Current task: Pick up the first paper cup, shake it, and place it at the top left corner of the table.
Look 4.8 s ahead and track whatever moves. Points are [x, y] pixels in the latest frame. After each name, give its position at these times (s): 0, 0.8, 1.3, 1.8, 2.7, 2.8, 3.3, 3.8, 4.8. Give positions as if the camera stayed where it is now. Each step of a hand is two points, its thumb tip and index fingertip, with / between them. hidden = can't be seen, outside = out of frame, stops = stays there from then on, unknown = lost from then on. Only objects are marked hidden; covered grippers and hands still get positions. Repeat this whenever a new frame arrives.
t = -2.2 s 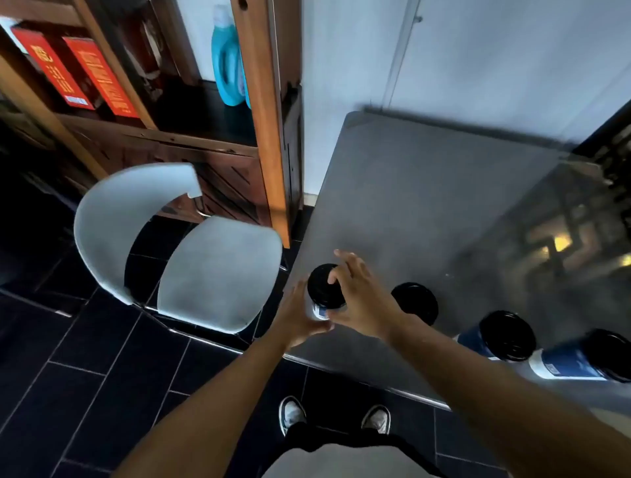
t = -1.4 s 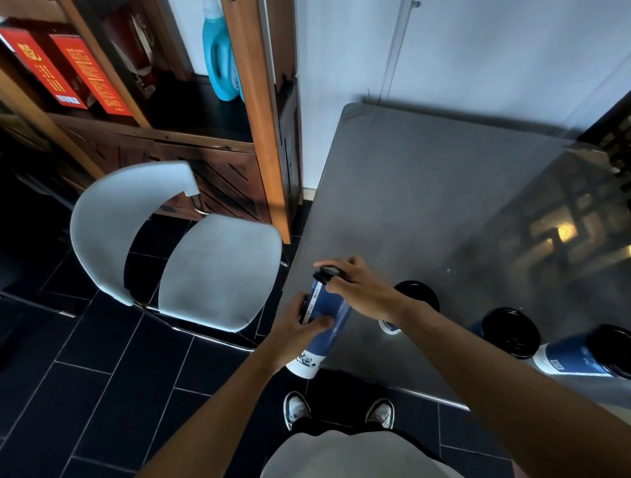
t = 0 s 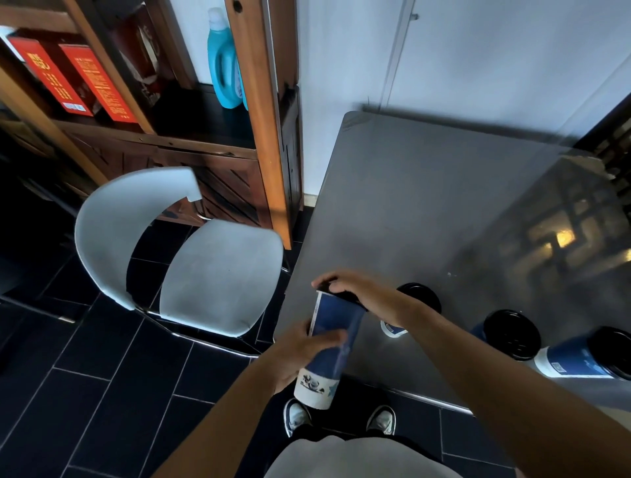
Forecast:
blue paper cup with black lid: [329, 345] [316, 310] [317, 308] [318, 301] [323, 297] [325, 304] [325, 325] [331, 327] [331, 312]
left hand: [347, 342]/[344, 331] [328, 307]/[326, 290] [322, 319]/[322, 297] [329, 321]/[323, 294] [327, 297]/[322, 291] [314, 285]/[312, 280] [318, 303]/[326, 312] [329, 301]/[324, 325] [322, 296]/[340, 321]
right hand: [330, 287]/[311, 288] [302, 306]/[313, 283] [304, 307]/[308, 289] [297, 309]/[312, 270] [325, 270]/[337, 253] [329, 268]/[337, 263] [337, 289]/[323, 301] [334, 287]/[316, 308] [341, 288]/[320, 304]

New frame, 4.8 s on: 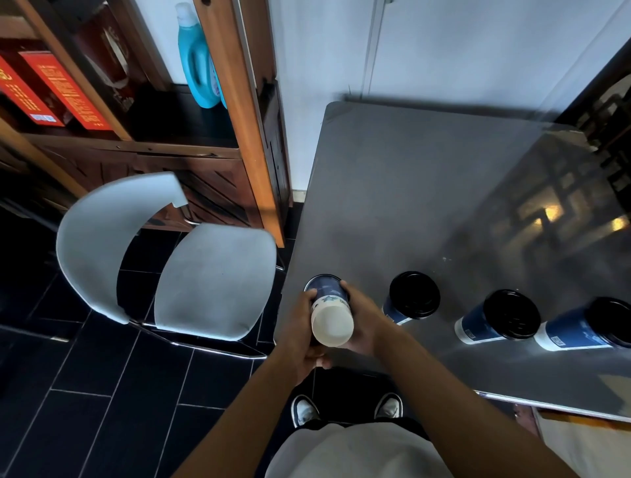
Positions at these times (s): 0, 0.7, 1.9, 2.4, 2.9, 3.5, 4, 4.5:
blue paper cup with black lid: [329, 309] [327, 308] [329, 311] [327, 303] [323, 302] [322, 303] [323, 295] [315, 291]
left hand: [319, 293]/[340, 317] [320, 294]/[341, 319] [322, 287]/[322, 308] [316, 287]/[338, 317] [314, 283]/[331, 314] [309, 281]/[327, 312] [310, 281]/[332, 309] [298, 289]/[301, 281]
right hand: [338, 283]/[318, 301] [337, 281]/[315, 300] [331, 278]/[320, 296] [337, 275]/[323, 293] [337, 277]/[321, 294] [335, 275]/[320, 290] [339, 273]/[324, 289] [322, 285]/[320, 284]

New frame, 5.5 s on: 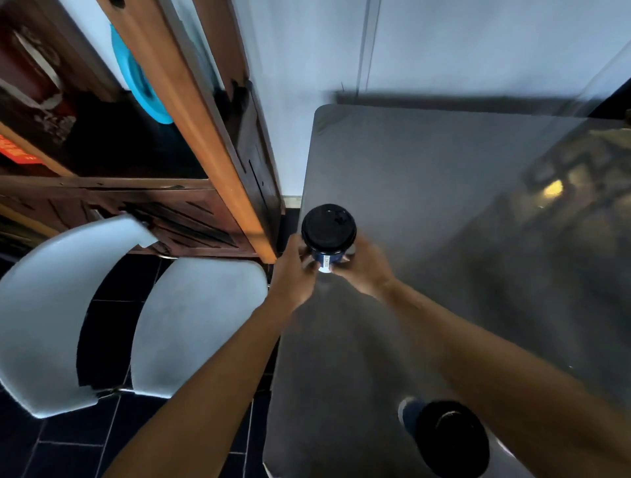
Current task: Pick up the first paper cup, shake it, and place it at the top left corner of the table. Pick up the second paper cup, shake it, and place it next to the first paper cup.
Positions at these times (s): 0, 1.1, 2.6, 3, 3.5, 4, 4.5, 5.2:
blue paper cup with black lid: [328, 239] [327, 223] stops
blue paper cup with black lid: [442, 432] [442, 432] [442, 476] outside [441, 448] [449, 465] outside outside
left hand: [316, 266]/[311, 241] [306, 294]/[303, 287] [450, 464]/[434, 425] [430, 461]/[430, 418] outside/[428, 427] outside/[439, 450] outside outside
right hand: [327, 265]/[337, 231] [388, 278]/[391, 259] [478, 442]/[462, 434] [471, 453]/[468, 437] outside/[467, 442] outside/[460, 434] [508, 449]/[476, 441] [528, 442]/[481, 420]

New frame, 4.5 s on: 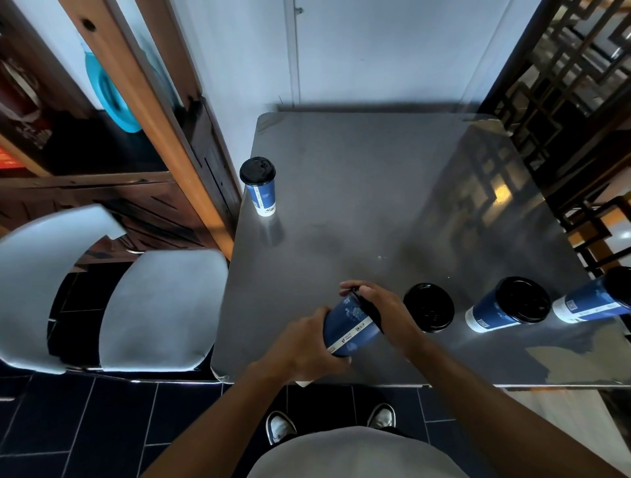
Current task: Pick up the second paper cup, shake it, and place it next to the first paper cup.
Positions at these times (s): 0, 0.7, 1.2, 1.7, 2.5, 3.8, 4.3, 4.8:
blue paper cup with black lid: [342, 331] [337, 338] [342, 318] [340, 324] [336, 314] [329, 304] [331, 308] [335, 298]
left hand: [351, 356]/[339, 322] [355, 354]/[353, 328] [339, 283]/[348, 299] [331, 291]/[340, 307] [319, 292]/[338, 331] [314, 282]/[340, 313] [318, 276]/[332, 312] [316, 278]/[336, 300]
right hand: [361, 288]/[343, 289] [363, 270]/[343, 271] [353, 279]/[348, 287] [344, 288]/[326, 300] [347, 286]/[329, 302] [346, 284]/[333, 295] [348, 282]/[337, 291] [352, 276]/[342, 286]

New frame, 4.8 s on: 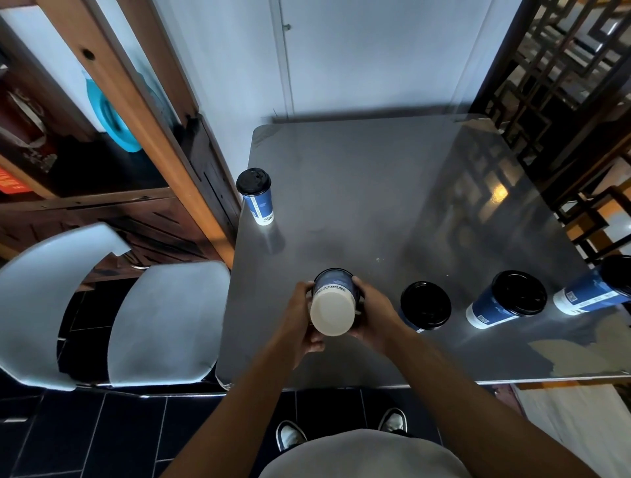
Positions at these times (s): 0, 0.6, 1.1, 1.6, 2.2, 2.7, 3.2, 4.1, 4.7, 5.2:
blue paper cup with black lid: [333, 301] [335, 297] [338, 309] [334, 300] [339, 303] [332, 299] [322, 281] [333, 198] [323, 194] [321, 196]
left hand: [312, 281]/[333, 302] [317, 282]/[337, 308] [326, 282]/[338, 314] [320, 278]/[341, 298] [323, 280]/[339, 301] [315, 284]/[335, 295] [305, 291]/[300, 267] [325, 214]/[317, 195] [316, 209]/[310, 198] [316, 212]/[313, 198]
right hand: [348, 278]/[339, 289] [351, 282]/[341, 292] [346, 275]/[336, 290] [351, 280]/[338, 288] [355, 276]/[339, 286] [345, 274]/[336, 284] [324, 283]/[331, 263] [330, 214]/[336, 195] [327, 207]/[326, 192] [325, 212]/[322, 198]

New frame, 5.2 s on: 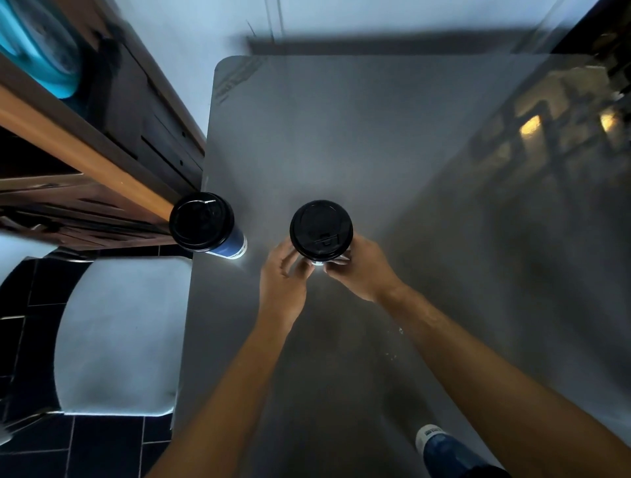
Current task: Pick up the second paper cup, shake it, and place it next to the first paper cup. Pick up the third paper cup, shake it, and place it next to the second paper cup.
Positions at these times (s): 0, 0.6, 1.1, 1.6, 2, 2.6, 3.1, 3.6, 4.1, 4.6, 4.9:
blue paper cup with black lid: [452, 458] [452, 458] [452, 458] [452, 458] [459, 463] outside outside outside outside outside outside
left hand: [312, 260]/[308, 235] [302, 315]/[282, 290] [363, 455]/[391, 419] outside outside outside outside outside outside outside outside
right hand: [328, 266]/[323, 236] [366, 295]/[379, 245] [455, 380]/[465, 371] outside outside outside outside outside outside outside outside

